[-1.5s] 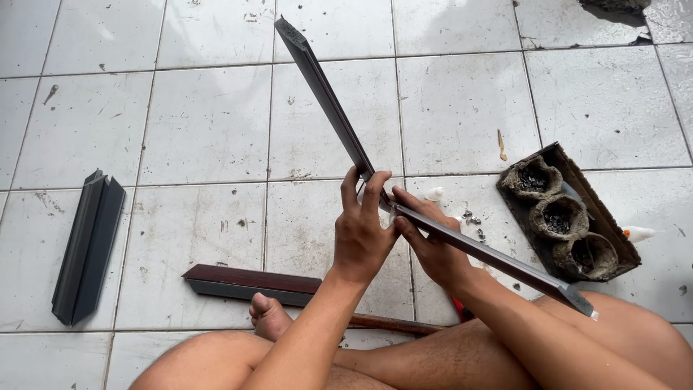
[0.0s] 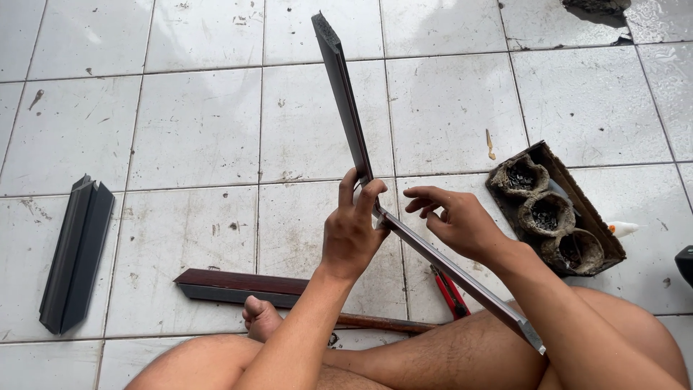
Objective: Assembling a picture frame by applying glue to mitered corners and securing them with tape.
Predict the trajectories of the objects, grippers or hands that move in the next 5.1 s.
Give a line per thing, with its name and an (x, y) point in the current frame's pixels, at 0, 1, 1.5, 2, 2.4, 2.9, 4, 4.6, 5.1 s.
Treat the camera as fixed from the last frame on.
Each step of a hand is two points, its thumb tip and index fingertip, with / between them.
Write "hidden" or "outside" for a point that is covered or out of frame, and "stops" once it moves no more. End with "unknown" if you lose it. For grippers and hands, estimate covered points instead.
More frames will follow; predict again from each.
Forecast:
L-shaped joined frame corner: (376, 206) (382, 212) (384, 218) (384, 221) (384, 222) (383, 222) (376, 211) (398, 213) (401, 227)
small white glue bottle: hidden (428, 206) (422, 217) (419, 217) (418, 216) (418, 216) (423, 192) hidden hidden
left hand: (385, 215)/(384, 189) (385, 218)/(390, 198) (385, 219)/(392, 201) (382, 221)/(392, 203) (382, 220)/(393, 203) (380, 220)/(394, 203) (379, 215)/(381, 188) (358, 158)/(330, 156) (347, 160)/(354, 189)
right hand: (433, 217)/(407, 191) (418, 217)/(419, 218) (416, 232)/(413, 229) (411, 233)/(410, 229) (410, 231)/(411, 232) (408, 229)/(415, 236) (455, 201)/(448, 164) (458, 161)/(432, 171) (445, 166)/(424, 176)

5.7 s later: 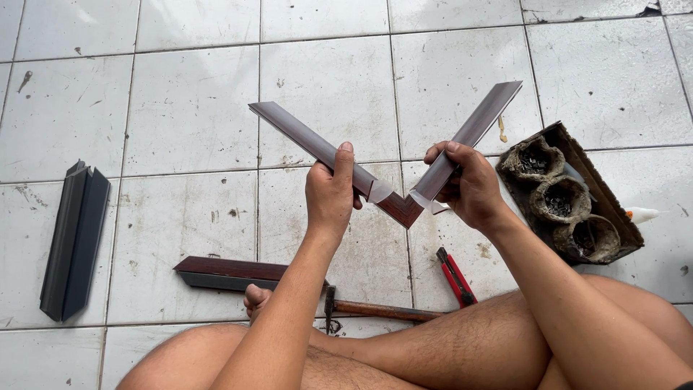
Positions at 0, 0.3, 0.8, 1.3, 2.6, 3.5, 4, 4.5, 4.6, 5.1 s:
L-shaped joined frame corner: (405, 212) (406, 213) (406, 212) (405, 212) (404, 213) (402, 209) (401, 214) (387, 211) (377, 202) (369, 179)
left hand: (347, 145)/(353, 174) (348, 146)/(354, 174) (350, 142)/(355, 171) (349, 141)/(352, 171) (350, 144)/(353, 171) (347, 154)/(353, 178) (347, 145)/(353, 174) (341, 145)/(344, 169) (339, 142)/(335, 163) (324, 156)/(316, 162)
right hand: (450, 146)/(428, 157) (449, 146)/(427, 157) (451, 144)/(430, 155) (450, 143)/(429, 154) (450, 146)/(427, 159) (443, 146)/(423, 155) (445, 147)/(423, 159) (433, 161)/(416, 168) (419, 172)/(404, 170) (456, 169)/(452, 151)

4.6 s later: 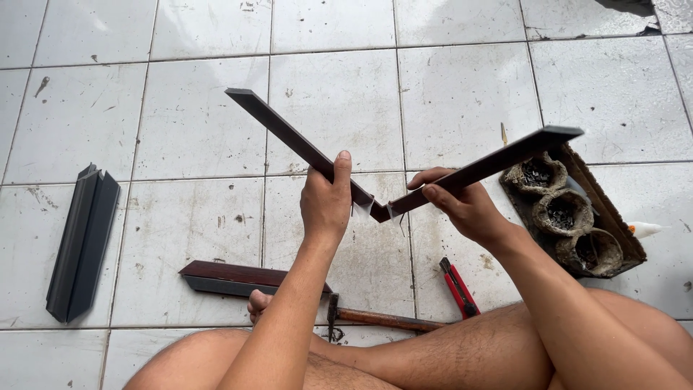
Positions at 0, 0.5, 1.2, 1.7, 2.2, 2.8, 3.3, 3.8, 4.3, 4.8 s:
L-shaped joined frame corner: (380, 213) (372, 190) (386, 199) (387, 200) (387, 200) (386, 200) (381, 198) (368, 191) (363, 198) (401, 207)
small white glue bottle: hidden (436, 183) (423, 197) (425, 199) (425, 199) (426, 199) (434, 183) (428, 194) stops
left hand: (343, 154)/(339, 174) (328, 167)/(320, 172) (344, 168)/(341, 173) (345, 170)/(342, 172) (345, 171)/(344, 173) (346, 172)/(347, 174) (337, 169)/(331, 171) (316, 164)/(308, 169) (326, 161)/(315, 171) (351, 144)/(352, 172)
right hand: (421, 185)/(406, 182) (458, 182)/(453, 165) (414, 214)/(409, 202) (417, 217)/(416, 208) (413, 214)/(415, 208) (413, 212)/(415, 209) (429, 184)/(425, 190) (463, 195)/(443, 157) (393, 211)/(384, 198) (457, 145)/(433, 153)

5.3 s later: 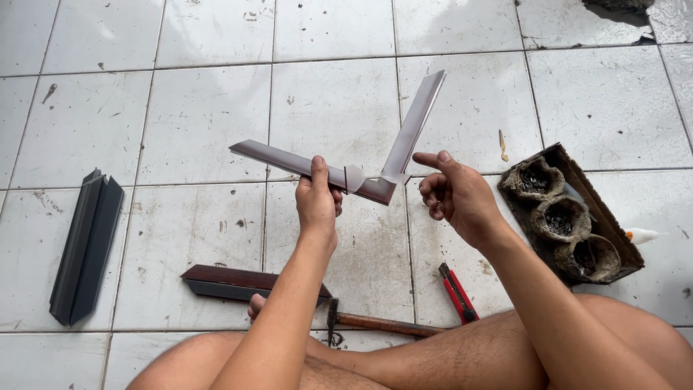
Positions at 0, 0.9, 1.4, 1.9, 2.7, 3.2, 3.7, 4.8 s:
L-shaped joined frame corner: (381, 192) (375, 202) (364, 207) stops
mitered maroon frame strip: (251, 278) (251, 278) (251, 278) (251, 278) (241, 273) (365, 262) (348, 243) (338, 245)
left hand: (317, 159)/(329, 180) (315, 173)/(325, 191) (326, 195)/(334, 210) (299, 194)/(320, 206) (310, 262)/(306, 248) (353, 289)/(360, 257) (338, 260)/(354, 237) (331, 259)/(350, 239)
right hand: (443, 152)/(419, 158) (365, 258)/(400, 264) (370, 257)/(393, 265) (379, 272)/(397, 283) (306, 281)/(320, 261) (418, 247)/(412, 241) (412, 225)/(420, 224) (411, 233)/(423, 226)

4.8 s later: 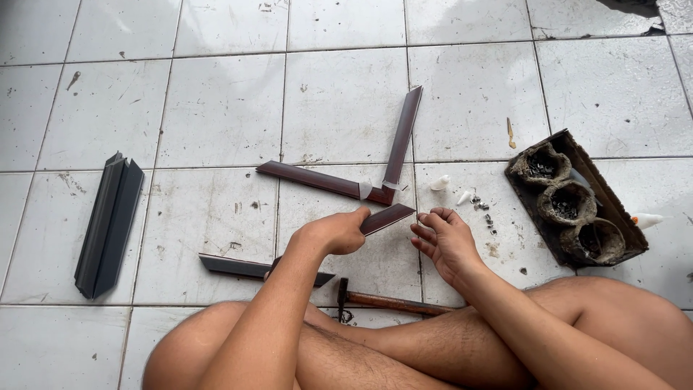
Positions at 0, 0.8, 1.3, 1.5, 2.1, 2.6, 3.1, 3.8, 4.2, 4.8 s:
mitered maroon frame strip: (352, 229) (345, 232) (329, 243) (321, 232) (328, 215) (320, 210) stops
mitered maroon frame strip with dark back: (260, 271) (260, 271) (260, 271) (260, 271) (260, 271) (260, 271) (271, 248) (414, 207) (345, 163) (405, 152)
left hand: (346, 240)/(363, 222) (345, 240)/(367, 220) (351, 250)/(371, 229) (343, 243)/(363, 225) (334, 219)/(351, 202) (331, 248)/(334, 249) (322, 237)/(327, 240) (380, 242)/(376, 231) (355, 164)/(359, 157) (346, 216)/(354, 187)
right hand: (422, 217)/(433, 211) (410, 220)/(429, 215) (383, 238)/(389, 229) (404, 214)/(406, 206) (387, 251)/(390, 219) (397, 237)/(397, 213) (394, 231)/(395, 221) (429, 192)/(410, 205) (383, 231)/(365, 228) (403, 213)/(402, 211)

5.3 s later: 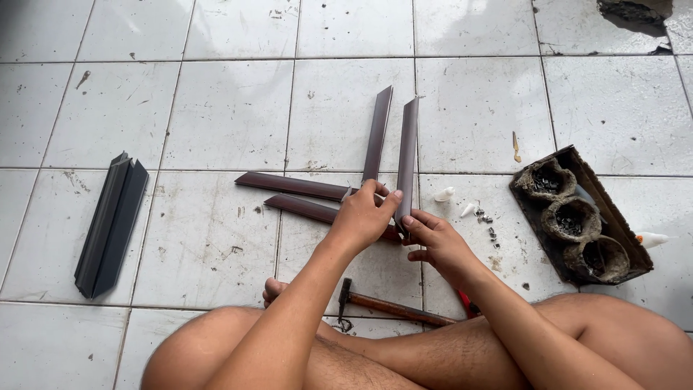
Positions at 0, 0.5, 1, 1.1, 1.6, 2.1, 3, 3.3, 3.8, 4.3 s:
mitered maroon frame strip: (328, 214) (328, 214) (328, 214) (328, 214) (328, 214) (328, 214) (332, 217) (334, 229) stops
mitered maroon frame strip with dark back: (407, 165) (387, 165) (389, 164) (392, 166) (390, 175) (410, 167) (406, 171) stops
left hand: (397, 192)/(385, 197) (388, 208)/(387, 193) (387, 211)/(384, 200) (389, 214)/(386, 203) (394, 214)/(389, 211) (405, 190)/(392, 192) (379, 244)/(382, 221) (389, 243)/(387, 228) (394, 245)/(393, 228) (394, 241)/(394, 230)
right hand: (404, 218)/(398, 216) (400, 235)/(407, 219) (409, 234)/(413, 221) (408, 228)/(413, 218) (408, 219)/(420, 213) (406, 215)/(403, 214) (414, 221)/(423, 218) (414, 224)/(417, 227) (415, 225)/(418, 236) (414, 223)/(419, 236)

